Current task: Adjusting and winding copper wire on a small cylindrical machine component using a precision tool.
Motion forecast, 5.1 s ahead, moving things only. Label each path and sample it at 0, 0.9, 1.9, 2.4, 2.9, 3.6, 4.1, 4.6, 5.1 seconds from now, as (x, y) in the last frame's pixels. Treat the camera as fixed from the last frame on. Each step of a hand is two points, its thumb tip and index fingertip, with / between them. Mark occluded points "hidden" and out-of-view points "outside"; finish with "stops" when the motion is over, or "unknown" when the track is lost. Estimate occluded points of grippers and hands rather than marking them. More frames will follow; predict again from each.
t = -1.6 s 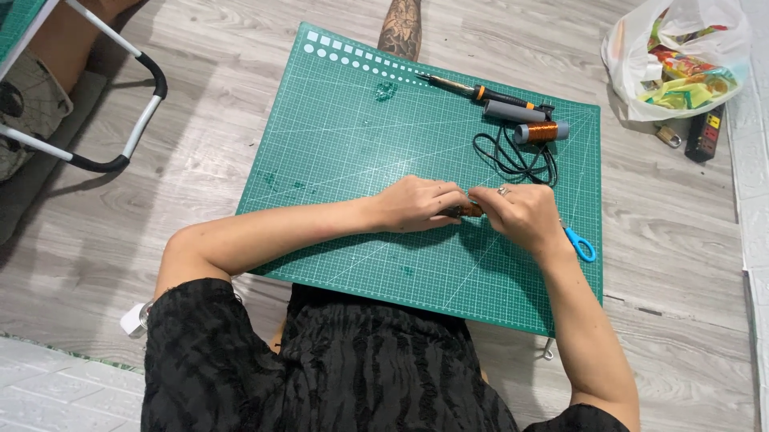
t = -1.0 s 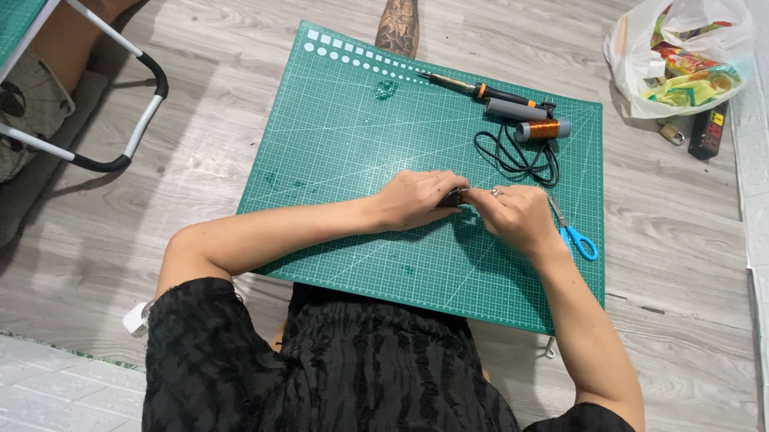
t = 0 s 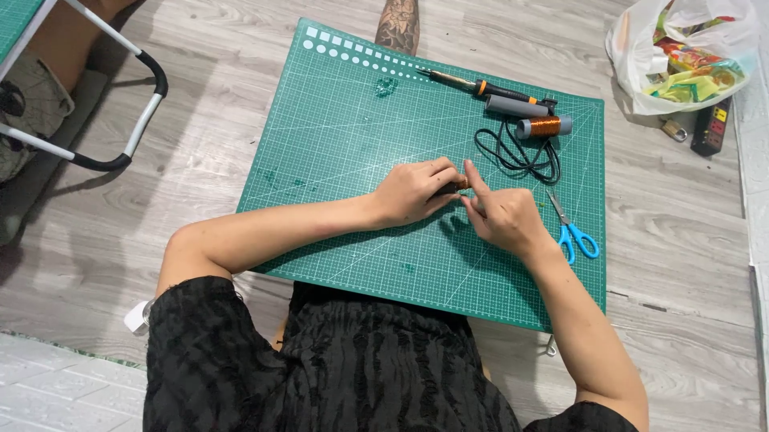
right hand: (472, 192)/(458, 161) (472, 196)/(500, 222) (466, 207)/(491, 226) (468, 210)/(492, 224) (465, 203)/(463, 160) (483, 179)/(478, 142) (481, 181)/(474, 179) stops

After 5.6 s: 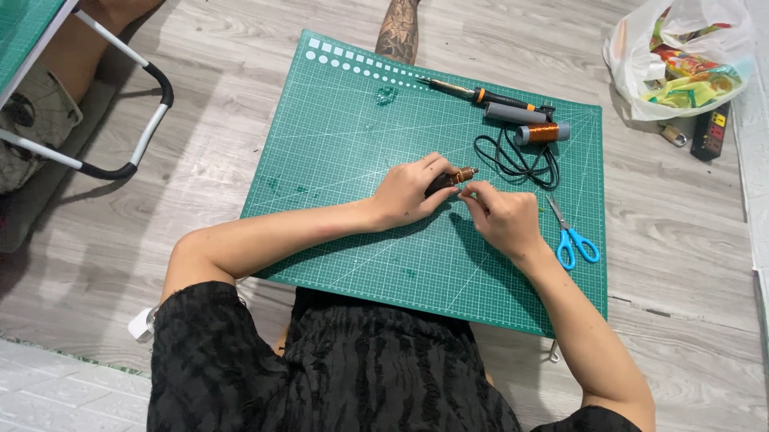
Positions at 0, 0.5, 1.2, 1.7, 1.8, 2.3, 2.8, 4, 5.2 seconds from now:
small dark cylindrical component wound with copper wire: (451, 180) (445, 176) (445, 173) (446, 173) (444, 174) (442, 169) (451, 180) (456, 196) (440, 170)
left hand: (454, 189)/(452, 173) (451, 184)/(450, 168) (451, 180)/(449, 165) (451, 182)/(450, 165) (451, 182)/(450, 165) (449, 178)/(446, 161) (455, 188)/(455, 172) (457, 198)/(462, 190) (446, 154)/(444, 163)
right hand: (471, 194)/(470, 191) (471, 191)/(465, 190) (473, 194)/(465, 193) (466, 196)/(461, 198) (464, 197)/(460, 198) (464, 196)/(459, 197) (475, 194)/(471, 191) (480, 192)/(472, 190) (468, 187)/(453, 182)

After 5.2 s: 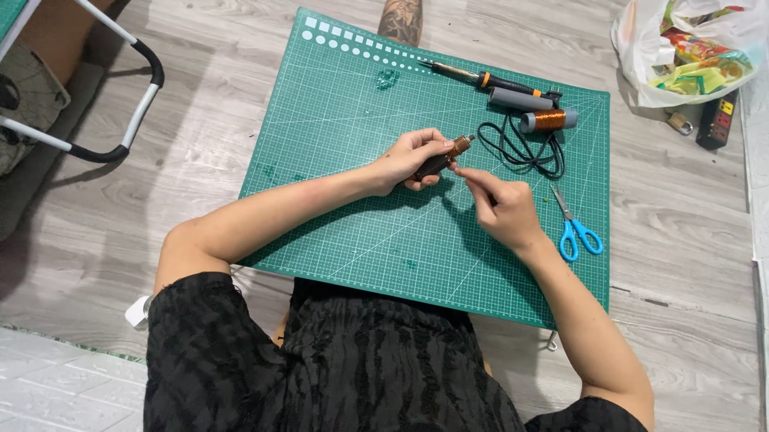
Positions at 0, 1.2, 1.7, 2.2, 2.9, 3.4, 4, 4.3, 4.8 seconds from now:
small dark cylindrical component wound with copper wire: (442, 157) (450, 204) (454, 208) (454, 173) (450, 184) (453, 201) (453, 189) (448, 212) (445, 202)
left hand: (449, 141)/(446, 151) (459, 198)/(461, 187) (462, 208)/(459, 200) (459, 161)/(453, 163) (450, 202)/(455, 175) (450, 214)/(461, 195) (456, 184)/(467, 183) (452, 208)/(466, 202) (449, 198)/(458, 196)
right hand: (471, 176)/(456, 171) (469, 180)/(469, 140) (472, 181)/(488, 187) (479, 186)/(468, 188) (479, 196)/(472, 205) (480, 189)/(470, 141) (486, 185)/(491, 121) (471, 189)/(494, 127) (495, 162)/(485, 161)

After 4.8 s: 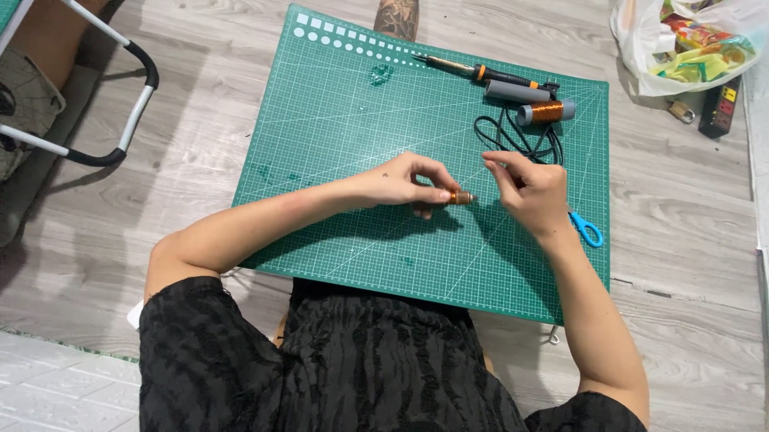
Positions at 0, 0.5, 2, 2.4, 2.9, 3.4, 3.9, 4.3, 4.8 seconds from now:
small dark cylindrical component wound with copper wire: (443, 199) (435, 159) (448, 190) (448, 170) (448, 166) (456, 181) (455, 186) (458, 204) (454, 195)
left hand: (447, 196)/(457, 193) (437, 150)/(442, 144) (451, 183)/(464, 176) (447, 159)/(456, 150) (449, 159)/(457, 149) (455, 194)/(459, 164) (456, 202)/(459, 168) (458, 223)/(466, 181) (460, 211)/(466, 192)
right hand: (493, 158)/(483, 157) (476, 174)/(466, 179) (474, 176)/(475, 184) (478, 176)/(475, 181) (479, 175)/(475, 178) (481, 181)/(469, 175) (481, 186)/(467, 176) (474, 178)/(473, 180) (476, 180)/(478, 180)

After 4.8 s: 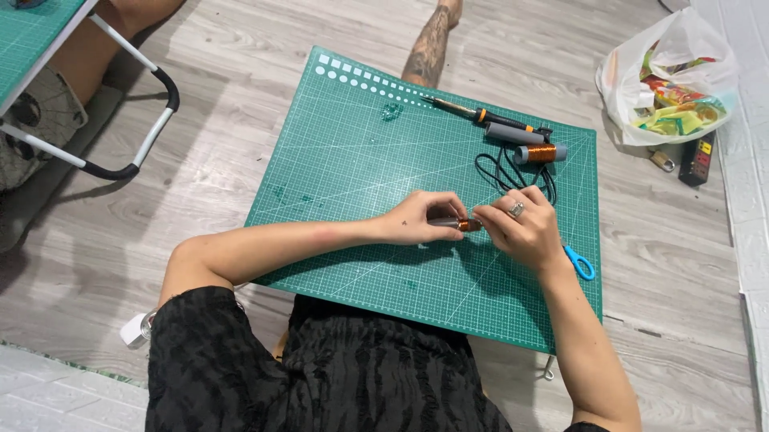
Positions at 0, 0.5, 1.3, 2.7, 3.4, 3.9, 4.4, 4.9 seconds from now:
small dark cylindrical component wound with copper wire: (455, 223) (445, 189) (455, 229) (440, 194) (455, 210) stops
left hand: (461, 238)/(466, 220) (453, 195)/(450, 182) (456, 242)/(465, 216) (446, 203)/(448, 184) (456, 220)/(462, 206) (453, 226)/(460, 215) (455, 222)/(459, 212) (450, 221)/(456, 205)
right hand: (477, 210)/(479, 209) (475, 205)/(468, 211) (477, 203)/(478, 202) (464, 207)/(455, 209) (469, 202)/(456, 194) (473, 198)/(469, 199) stops

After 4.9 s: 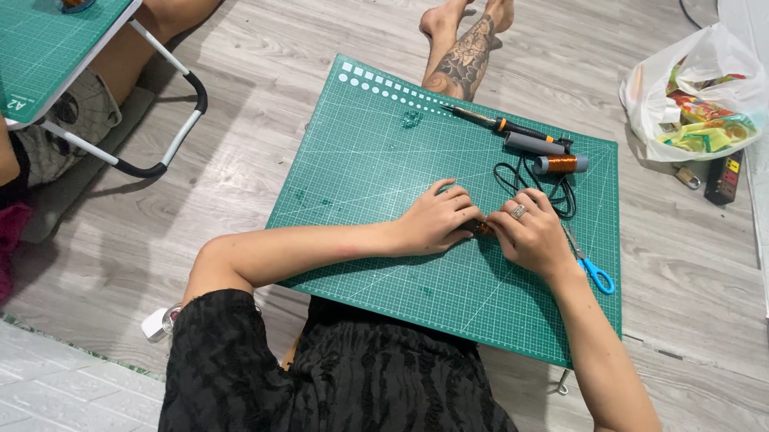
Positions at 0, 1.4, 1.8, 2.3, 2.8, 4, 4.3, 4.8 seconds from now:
small dark cylindrical component wound with copper wire: (473, 226) (476, 226) (474, 209) (481, 233) (476, 233) (474, 209) (487, 236) (486, 236)
left hand: (471, 232)/(478, 216) (479, 236)/(481, 216) (473, 217)/(474, 201) (476, 236)/(486, 225) (477, 239)/(480, 220) (474, 216)/(473, 202) (480, 241)/(491, 227) (476, 240)/(484, 230)
right hand: (490, 214)/(493, 215) (489, 218)/(493, 216) (487, 220)/(486, 219) (490, 217)/(487, 217) (486, 223)/(496, 225) (481, 230)/(475, 220) (485, 226)/(479, 218) (493, 219)/(496, 222)

